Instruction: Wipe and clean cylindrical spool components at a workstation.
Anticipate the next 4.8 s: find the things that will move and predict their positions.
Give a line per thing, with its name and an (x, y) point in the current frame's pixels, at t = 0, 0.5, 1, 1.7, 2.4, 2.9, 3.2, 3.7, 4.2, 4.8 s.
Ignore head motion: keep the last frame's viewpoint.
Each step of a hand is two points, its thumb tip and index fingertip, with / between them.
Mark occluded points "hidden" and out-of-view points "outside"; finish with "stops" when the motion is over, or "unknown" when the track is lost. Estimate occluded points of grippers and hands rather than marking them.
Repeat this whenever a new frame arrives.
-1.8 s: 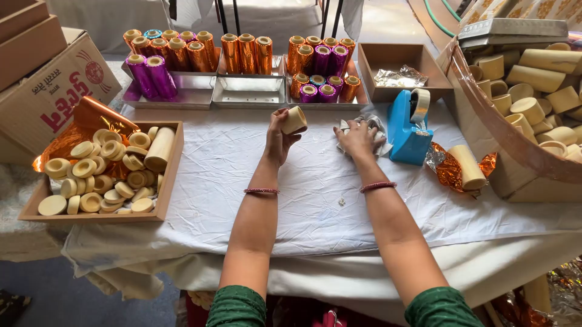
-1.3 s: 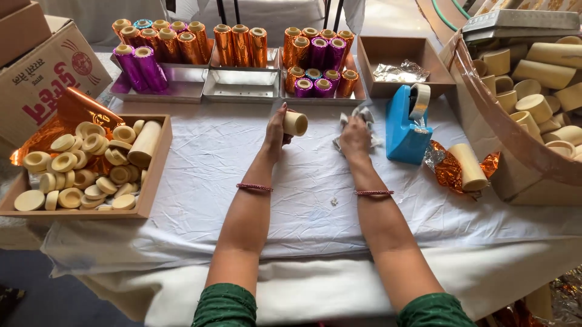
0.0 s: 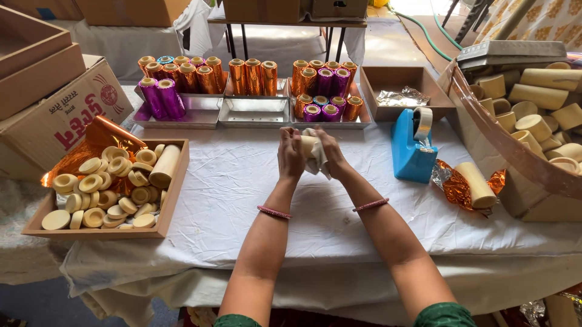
short cream cylindrical spool: (308, 145) (301, 145) (298, 137) (303, 147) (305, 144) (307, 146) (306, 149) (298, 140) (315, 142) (301, 135)
white wiping cloth: (316, 154) (309, 155) (307, 149) (311, 149) (313, 151) (316, 143) (314, 149) (309, 146) (324, 144) (314, 124)
left hand: (295, 130)/(294, 133) (289, 130)/(295, 133) (284, 126)/(286, 130) (296, 128)/(299, 136) (297, 131)/(302, 140) (300, 130)/(300, 136) (300, 130)/(302, 139) (287, 126)/(290, 132) (314, 137)/(304, 129) (314, 138)/(310, 128)
right hand: (315, 130)/(306, 137) (306, 146)/(302, 137) (306, 147)/(308, 138) (312, 147)/(308, 135) (316, 144)/(314, 131) (316, 147)/(314, 137) (316, 145)/(316, 134) (306, 153)/(308, 139) (330, 131)/(321, 130) (318, 142)/(318, 125)

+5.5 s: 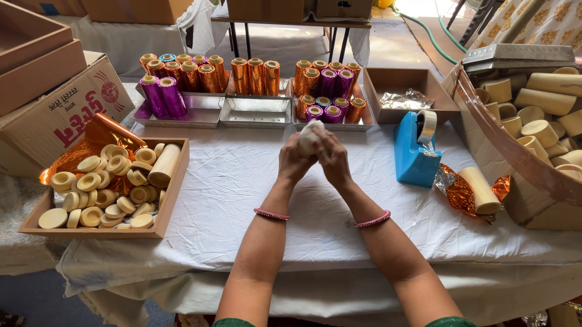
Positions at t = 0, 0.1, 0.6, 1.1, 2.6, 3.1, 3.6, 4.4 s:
short cream cylindrical spool: (306, 146) (308, 144) (307, 145) (314, 145) (324, 144) (304, 144) (315, 158) (315, 141)
white wiping cloth: (311, 134) (318, 138) (314, 135) (322, 136) (337, 134) (318, 142) (321, 140) (326, 159)
left hand: (322, 151)/(308, 134) (321, 151)/(308, 130) (317, 148)/(306, 131) (318, 152)/(312, 133) (325, 155)/(319, 132) (312, 135)/(306, 139) (312, 139)/(313, 147) (319, 140)/(305, 133)
right hand: (311, 148)/(310, 134) (321, 138)/(318, 129) (313, 146)/(312, 132) (324, 144)/(322, 133) (333, 143)/(334, 139) (325, 148)/(326, 143) (325, 151)/(318, 144) (334, 140)/(329, 140)

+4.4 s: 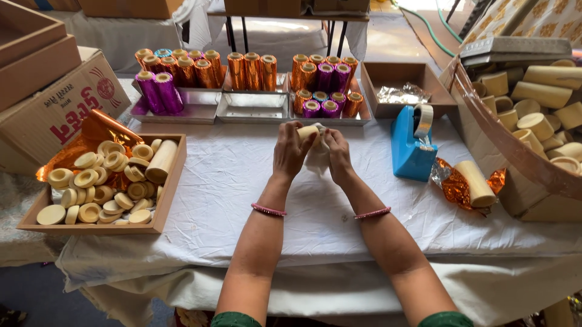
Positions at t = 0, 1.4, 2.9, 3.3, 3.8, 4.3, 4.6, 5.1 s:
short cream cylindrical spool: (307, 134) (301, 145) (302, 135) (303, 145) stops
white wiping cloth: (318, 152) (310, 143) (321, 145) (312, 158) (311, 165) stops
left hand: (311, 132)/(297, 125) (315, 153)/(304, 134) (304, 130)/(299, 127) (295, 128)/(298, 136) stops
right hand: (327, 133)/(322, 133) (308, 147)/(307, 138) (328, 136)/(323, 130) (313, 145)/(311, 140) (313, 141)/(314, 132) (315, 142)/(314, 136) (313, 145)/(311, 139) (316, 141)/(315, 133)

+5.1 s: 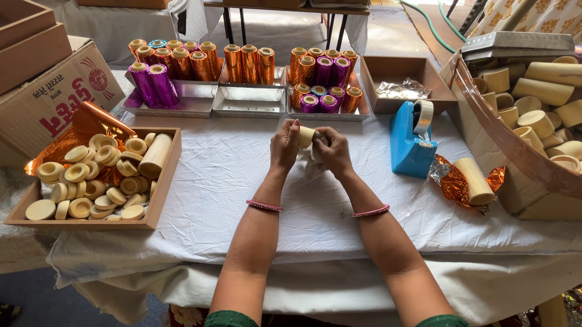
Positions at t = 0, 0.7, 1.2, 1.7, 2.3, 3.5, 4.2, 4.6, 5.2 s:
short cream cylindrical spool: (305, 137) (306, 141) (296, 130) (299, 137) (300, 134) (294, 135) (302, 133) (295, 136) (298, 125)
white wiping cloth: (313, 160) (318, 142) (313, 139) (309, 133) (310, 138) (306, 141) (312, 156) (309, 151) (312, 146)
left hand: (296, 121)/(300, 129) (297, 122)/(301, 133) (290, 118)/(284, 123) (296, 121)/(294, 126) (292, 123)/(295, 123) (280, 120)/(292, 127) (301, 122)/(293, 121) (286, 119)/(287, 126) (306, 125)/(289, 113)
right hand: (316, 135)/(315, 127) (316, 136)/(314, 127) (306, 144)/(310, 129) (304, 139)/(305, 124) (303, 141)/(304, 127) (310, 138)/(302, 123) (313, 140)/(313, 129) (304, 147)/(303, 141) (317, 133)/(311, 130)

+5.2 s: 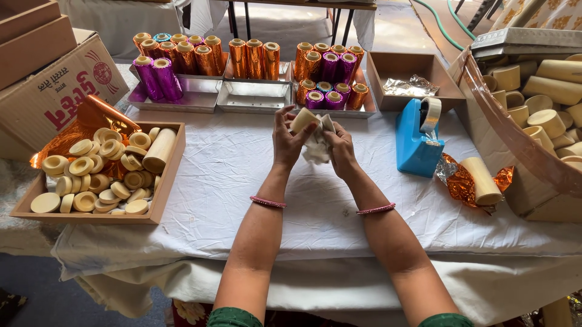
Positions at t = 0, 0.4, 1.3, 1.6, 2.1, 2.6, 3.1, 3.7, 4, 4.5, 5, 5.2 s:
short cream cylindrical spool: (305, 123) (310, 122) (301, 127) (304, 125) (298, 132) (304, 127) (301, 130) (308, 135) stops
white wiping cloth: (318, 144) (318, 146) (317, 128) (318, 127) (309, 132) (315, 146) (320, 139) (315, 146) (315, 145) (316, 144) (315, 138) (317, 144)
left hand: (312, 123)/(296, 110) (320, 131)/(309, 118) (316, 135)/(302, 117) (315, 134)/(305, 114) (301, 122)/(305, 123) (306, 120)/(300, 118) (290, 114)/(299, 127) (303, 117)/(305, 129) stops
right hand: (323, 131)/(317, 127) (329, 123)/(317, 117) (311, 140)/(312, 131) (314, 138)/(315, 126) (307, 139)/(306, 120) (323, 130)/(316, 124) (324, 138)/(321, 133) (320, 138)/(318, 123) (321, 138)/(318, 124) (321, 136)/(320, 123) (319, 137)/(316, 124) (318, 139)/(316, 126)

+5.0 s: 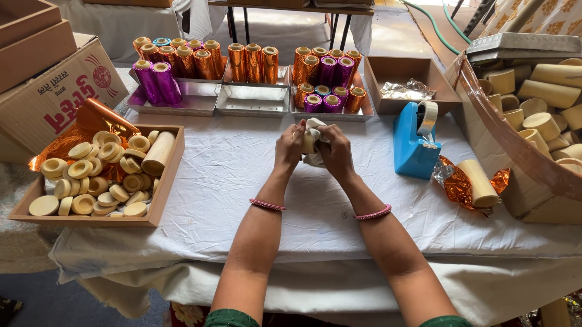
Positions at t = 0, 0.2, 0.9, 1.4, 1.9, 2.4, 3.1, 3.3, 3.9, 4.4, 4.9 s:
short cream cylindrical spool: (308, 143) (307, 139) (308, 141) (301, 131) (305, 140) (309, 140) (308, 134) (305, 142) (302, 137) (306, 144) (306, 142)
white wiping cloth: (315, 140) (317, 146) (315, 142) (312, 141) (311, 147) (316, 152) (318, 152) (316, 153) (316, 134) (316, 129) (316, 137)
left hand: (303, 121)/(302, 130) (302, 119)/(301, 130) (304, 120)/(303, 129) (302, 120)/(294, 122) (296, 120)/(301, 131) (303, 123)/(302, 126) (306, 121)/(300, 125) (297, 120)/(298, 133) (288, 118)/(293, 128) (298, 122)/(304, 133) (298, 122)/(304, 133)
right hand: (319, 139)/(316, 126) (318, 142)/(316, 128) (316, 143)/(313, 130) (317, 132)/(312, 129) (315, 142)/(310, 126) (317, 147)/(316, 131) (322, 138)/(318, 132) (320, 151)/(308, 143) (318, 142)/(316, 128) (316, 142)/(313, 135) (316, 143)/(311, 133)

